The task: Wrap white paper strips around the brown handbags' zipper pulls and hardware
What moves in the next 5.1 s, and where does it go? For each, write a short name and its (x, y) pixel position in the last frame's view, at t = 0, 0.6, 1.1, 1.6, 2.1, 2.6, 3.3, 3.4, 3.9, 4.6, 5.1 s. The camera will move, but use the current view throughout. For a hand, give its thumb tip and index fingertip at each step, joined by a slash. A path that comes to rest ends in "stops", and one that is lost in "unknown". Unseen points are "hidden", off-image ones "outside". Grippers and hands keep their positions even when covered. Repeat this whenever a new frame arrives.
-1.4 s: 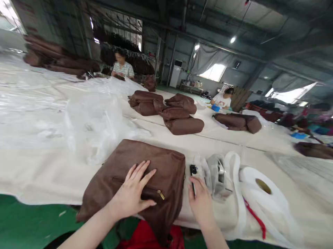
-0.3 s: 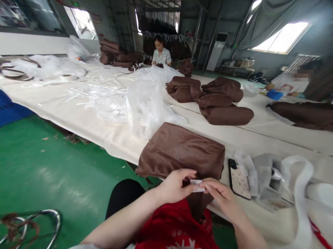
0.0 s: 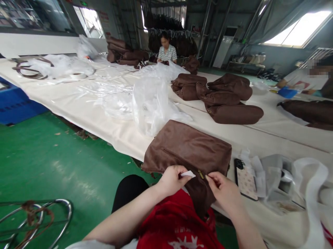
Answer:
white paper strip: (188, 174) (188, 168) (194, 174) (195, 175) (196, 176) (194, 175) (193, 174) (193, 174) (196, 174) stops
left hand: (189, 178)/(188, 181) (192, 169)/(187, 175) (193, 177)/(193, 178) (194, 180)/(194, 181) (194, 176)/(194, 180) (193, 176)/(194, 181) (193, 177)/(194, 181) (192, 177)/(194, 181) (195, 176)/(197, 179) (195, 175)/(197, 178) (194, 173)/(197, 174)
right hand: (207, 179)/(207, 179) (201, 177)/(202, 180) (200, 178)/(198, 181) (199, 179)/(196, 181) (201, 183)/(197, 179) (199, 181)/(194, 180) (197, 179)/(195, 179) (197, 180)/(195, 179) (201, 184)/(198, 180) (201, 175)/(198, 176) (201, 173)/(195, 170)

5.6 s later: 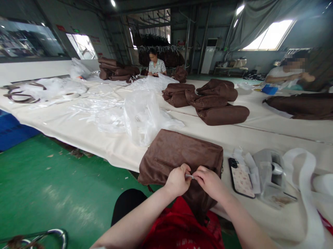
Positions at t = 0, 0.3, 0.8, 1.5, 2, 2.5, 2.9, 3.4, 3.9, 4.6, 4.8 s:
white paper strip: (189, 176) (190, 176) (194, 178) (193, 181) (193, 179) (194, 179) (193, 180) (192, 181) (192, 182) (194, 180) (194, 183)
piece of clear tape: hidden hidden hidden hidden hidden (284, 204) (288, 206) (209, 187) (194, 185) hidden hidden
left hand: (189, 178)/(191, 173) (189, 181)/(192, 176) (194, 175)/(193, 178) (192, 182)/(193, 187) (190, 181)/(192, 184) (189, 182)/(192, 184) (189, 183)/(193, 184) (190, 184)/(191, 174) (190, 184)/(194, 181) (190, 185)/(195, 185) (191, 184)/(196, 185)
right hand: (196, 176)/(192, 180) (198, 181)/(194, 182) (198, 186)/(192, 180) (233, 190)/(230, 182) (290, 190)/(286, 190) (288, 207)/(283, 208) (288, 209)/(288, 210) (212, 190)/(210, 194) (194, 184)/(193, 189) (191, 182)/(194, 193) (194, 184)/(196, 191)

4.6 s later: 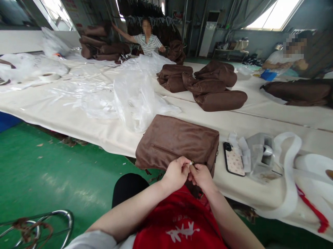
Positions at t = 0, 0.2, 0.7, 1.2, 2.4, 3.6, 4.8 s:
white paper strip: (190, 163) (190, 166) (186, 166) (190, 167) (183, 161) (186, 165) hidden
left hand: (187, 168)/(191, 168) (188, 167)/(192, 168) (187, 167)/(186, 171) (186, 168)/(193, 166) (179, 153)/(183, 152) (186, 161)/(184, 157) (187, 159)/(186, 156)
right hand: (187, 166)/(190, 175) (190, 167)/(192, 173) (192, 167)/(191, 169) (192, 167)/(192, 173) (185, 163)/(184, 167) (192, 166)/(191, 169) (193, 162)/(193, 162)

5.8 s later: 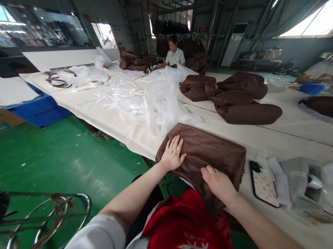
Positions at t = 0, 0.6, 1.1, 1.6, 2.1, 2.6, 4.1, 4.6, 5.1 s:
brown leather handbag: (203, 160) (207, 161) (199, 155) (210, 155) (210, 155) (211, 153) hidden (211, 151) (211, 155)
white paper strip: hidden hidden hidden hidden hidden hidden hidden (216, 192) (143, 198)
left hand: (185, 154)/(183, 140) (185, 159)/(185, 141) (187, 153)/(187, 138) (158, 147)/(161, 151) (176, 172)/(175, 175) (167, 177)/(159, 185) unknown
right hand: (206, 173)/(205, 175) (214, 176)/(214, 180) (228, 177)/(219, 162) (208, 167)/(207, 158) (198, 170)/(197, 157) (199, 170)/(196, 158) (279, 196)/(281, 191) (218, 209)/(212, 214) (168, 181)/(170, 177)

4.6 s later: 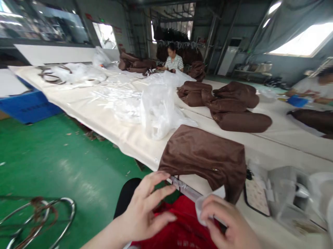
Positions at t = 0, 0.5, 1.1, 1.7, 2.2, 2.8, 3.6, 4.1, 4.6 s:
brown leather handbag: (206, 158) (205, 162) (190, 162) (191, 162) (193, 161) (198, 160) (207, 160) stops
white paper strip: (209, 201) (132, 207) (131, 212) (131, 215) (131, 216) (140, 208) (157, 196) (157, 194) (160, 183)
left hand: (172, 214)/(174, 189) (137, 204)/(131, 211) (132, 217)/(136, 215) (134, 219)/(136, 217) (140, 213)/(142, 210) (145, 202)/(140, 215) (164, 184)/(159, 195) (163, 182)/(163, 188) (162, 183)/(161, 186)
right hand: (210, 220)/(204, 225) (160, 188)/(162, 183) (156, 192)/(157, 190) (158, 190)/(159, 189) (154, 193)/(155, 191) (158, 190)/(161, 197) (164, 192)/(164, 192) (165, 186)/(164, 190) (164, 185)/(164, 183)

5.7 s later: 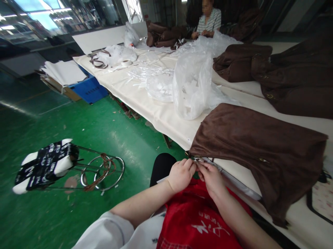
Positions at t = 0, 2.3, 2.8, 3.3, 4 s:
piece of clear tape: hidden hidden (212, 167) (195, 165) hidden
left hand: (193, 170)/(194, 169) (197, 164)/(193, 172) (194, 165)/(188, 172) (194, 166)/(189, 172) (195, 164)/(199, 175)

